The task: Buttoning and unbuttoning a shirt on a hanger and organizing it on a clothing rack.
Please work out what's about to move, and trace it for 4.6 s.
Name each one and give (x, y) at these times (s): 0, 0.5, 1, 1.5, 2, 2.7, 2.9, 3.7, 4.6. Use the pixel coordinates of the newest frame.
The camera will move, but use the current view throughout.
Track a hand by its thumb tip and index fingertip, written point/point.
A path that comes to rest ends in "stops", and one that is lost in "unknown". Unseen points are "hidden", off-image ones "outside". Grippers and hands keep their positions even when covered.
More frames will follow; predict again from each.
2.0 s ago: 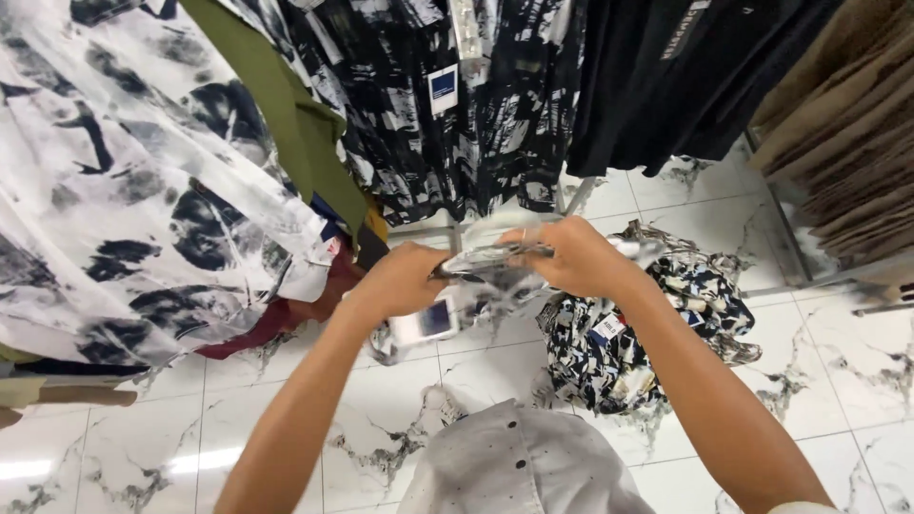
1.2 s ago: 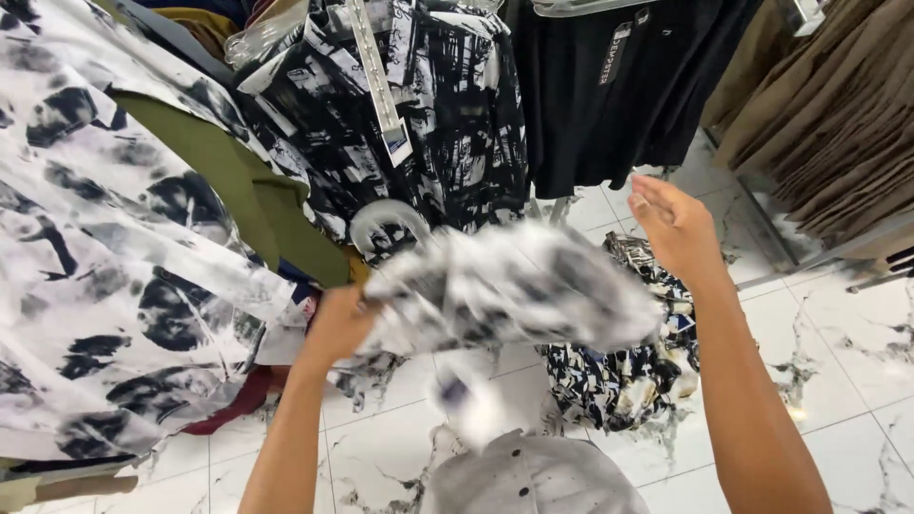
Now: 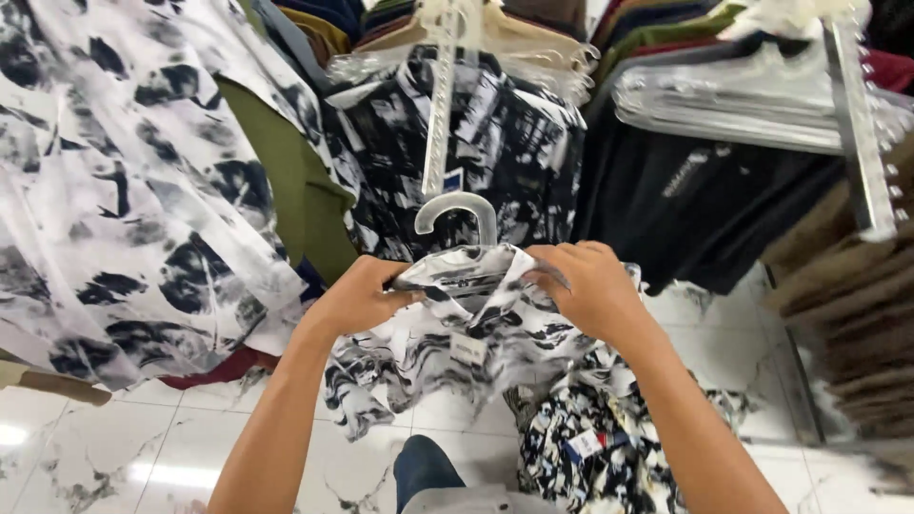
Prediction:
white and black patterned shirt on a clear hanger: (471, 336) (427, 240) (441, 159) (462, 182) (463, 200) (473, 186) (465, 171) (478, 185) (478, 185)
left hand: (417, 300)/(423, 293) (408, 189)/(413, 185) (413, 125)/(408, 110) (365, 190)/(359, 180) (356, 212)/(347, 214) (381, 240)/(351, 237) (359, 188)/(326, 167) (478, 15)/outside (481, 24)/outside
right hand: (531, 275)/(524, 255) (513, 177)/(519, 170) (513, 116)/(513, 108) (564, 175)/(572, 158) (573, 225)/(585, 228) (575, 225)/(614, 213) (589, 161)/(590, 166) (504, 24)/outside outside

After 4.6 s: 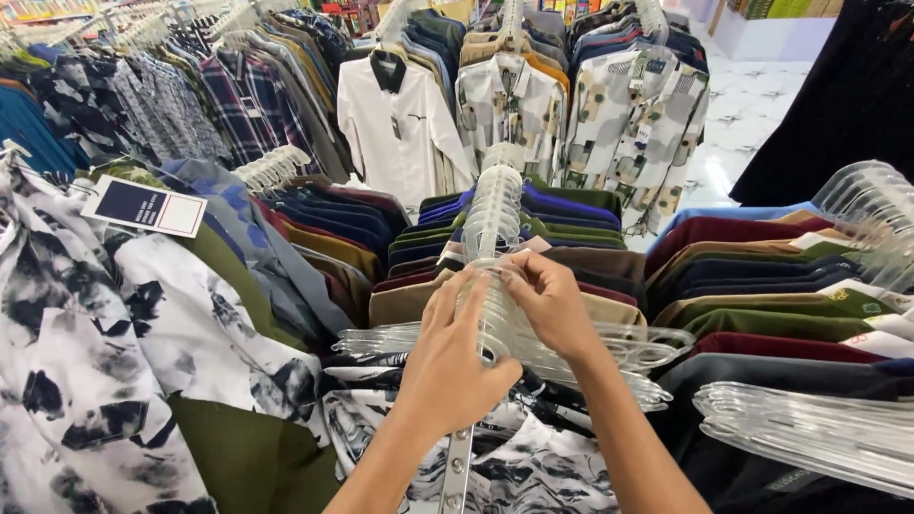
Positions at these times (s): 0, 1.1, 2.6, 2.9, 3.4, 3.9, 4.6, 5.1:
white and black patterned shirt with navy tag: (114, 357) (114, 357) (114, 357) (152, 414) (146, 413) (142, 430) (153, 436) (154, 480)
clear plastic hanger: (507, 336) outside outside outside stops
left hand: (508, 360)/(484, 276) (491, 359)/(513, 338) outside outside outside outside outside outside
right hand: (503, 272)/(494, 275) outside outside outside outside outside outside outside

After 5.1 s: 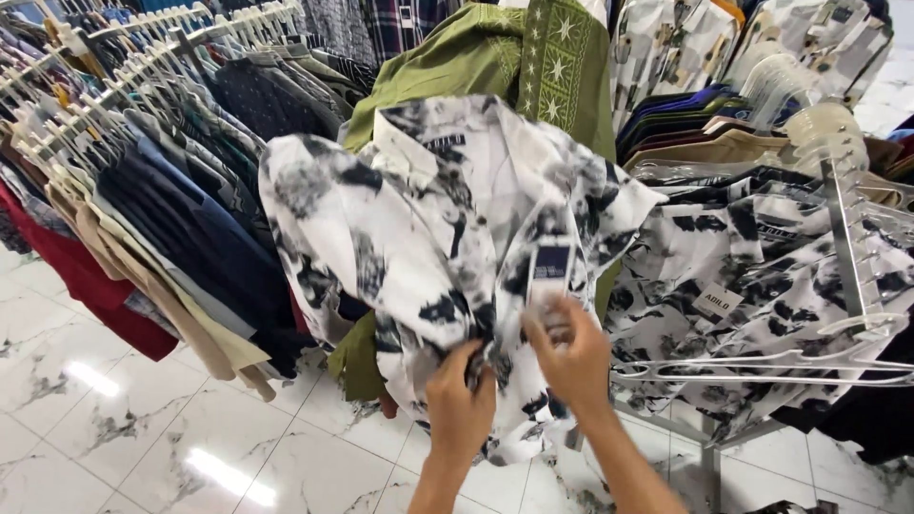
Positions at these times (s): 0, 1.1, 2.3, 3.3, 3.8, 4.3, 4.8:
white and black patterned shirt with navy tag: (464, 264) (464, 355) outside outside (605, 477) (629, 463) (649, 478)
left hand: (486, 367)/(482, 343) (397, 359)/(400, 344) outside outside (544, 443)/(539, 452) (649, 436)/(662, 431) (682, 411)/(684, 427)
right hand: (523, 318)/(535, 308) (472, 324)/(503, 255) outside outside outside/(850, 512) (763, 466)/(748, 454) (813, 467)/(790, 465)

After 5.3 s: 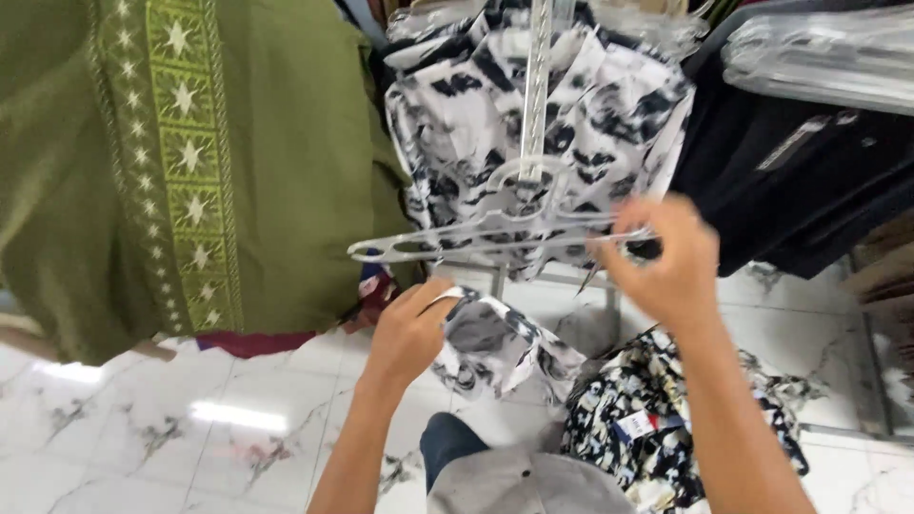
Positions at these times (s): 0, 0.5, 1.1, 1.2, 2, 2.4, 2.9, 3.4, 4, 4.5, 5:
white and black patterned shirt with navy tag: (493, 350) (458, 344) (446, 331) (449, 324) (490, 329) (479, 334) (468, 332) (472, 316) (529, 343) (509, 351) (495, 348)
clear plastic hanger: (514, 231) (528, 221) (612, 300) (603, 319) (590, 304) (618, 305) (635, 297) (659, 291) (591, 317) (545, 313) (513, 324)
left hand: (440, 303)/(454, 302) (414, 305)/(436, 300) (401, 289)/(419, 258) (408, 288)/(427, 257) (425, 301)/(431, 267) (383, 294)/(375, 297) (360, 292)/(358, 298) (274, 289)/(287, 284) (450, 309)/(462, 299) (478, 313)/(489, 307) (473, 342)/(478, 332)
right hand: (595, 241)/(613, 230) (557, 217)/(528, 204) (615, 311)/(603, 323) (600, 323)/(593, 330) (576, 324)/(561, 317) (604, 327)/(589, 325) (618, 318)/(605, 309) (640, 321)/(631, 315) (576, 337)/(559, 320) (540, 337)/(547, 331) (533, 339)/(528, 330)

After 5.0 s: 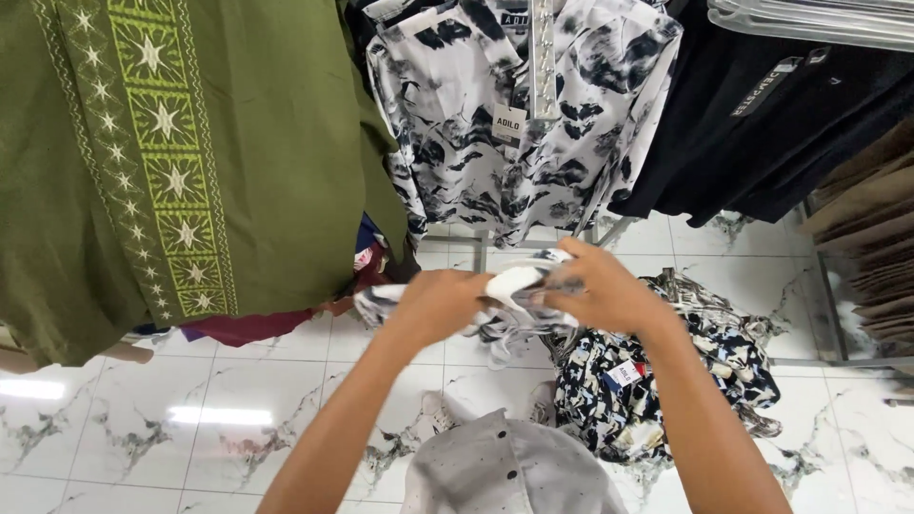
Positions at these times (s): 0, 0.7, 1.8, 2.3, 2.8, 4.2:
white and black patterned shirt with navy tag: (507, 307) (522, 288) (522, 277) (542, 244) (521, 259) (526, 263)
clear plastic hanger: (521, 283) (444, 258) (523, 216) (554, 164) (524, 172) (531, 160)
left hand: (483, 304)/(486, 294) (424, 281)/(419, 260) (505, 242)/(469, 257) (518, 196)/(511, 178) (496, 201)/(480, 198) (360, 328)/(345, 320)
right hand: (547, 293)/(540, 285) (636, 237)/(621, 222) (564, 306)/(566, 281) (659, 218)/(667, 196) (571, 202)/(574, 187) (716, 318)/(730, 322)

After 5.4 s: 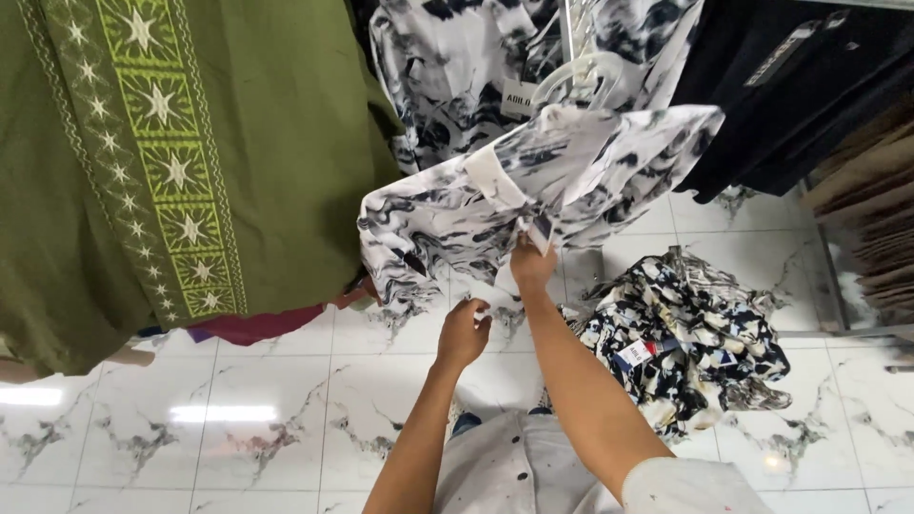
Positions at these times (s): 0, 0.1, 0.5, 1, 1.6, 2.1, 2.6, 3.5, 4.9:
white and black patterned shirt with navy tag: (514, 207) (516, 201) (520, 209) (520, 231) (519, 227) (507, 230) (510, 239) (545, 300) (530, 318)
left hand: (488, 318)/(488, 307) (487, 309)/(488, 296) (532, 306)/(519, 267) (507, 300)/(512, 300) (525, 330)/(522, 319) (477, 330)/(478, 326) (497, 346)/(501, 337) (587, 417)/(566, 392) (511, 464)/(513, 463)
right hand: (547, 238)/(537, 223) (543, 243)/(543, 232) (544, 292)/(545, 302) (544, 317)/(538, 307) (528, 326)/(531, 323) (517, 275)/(519, 282) (498, 345)/(505, 345) (580, 417)/(578, 411) (551, 468)/(540, 449)

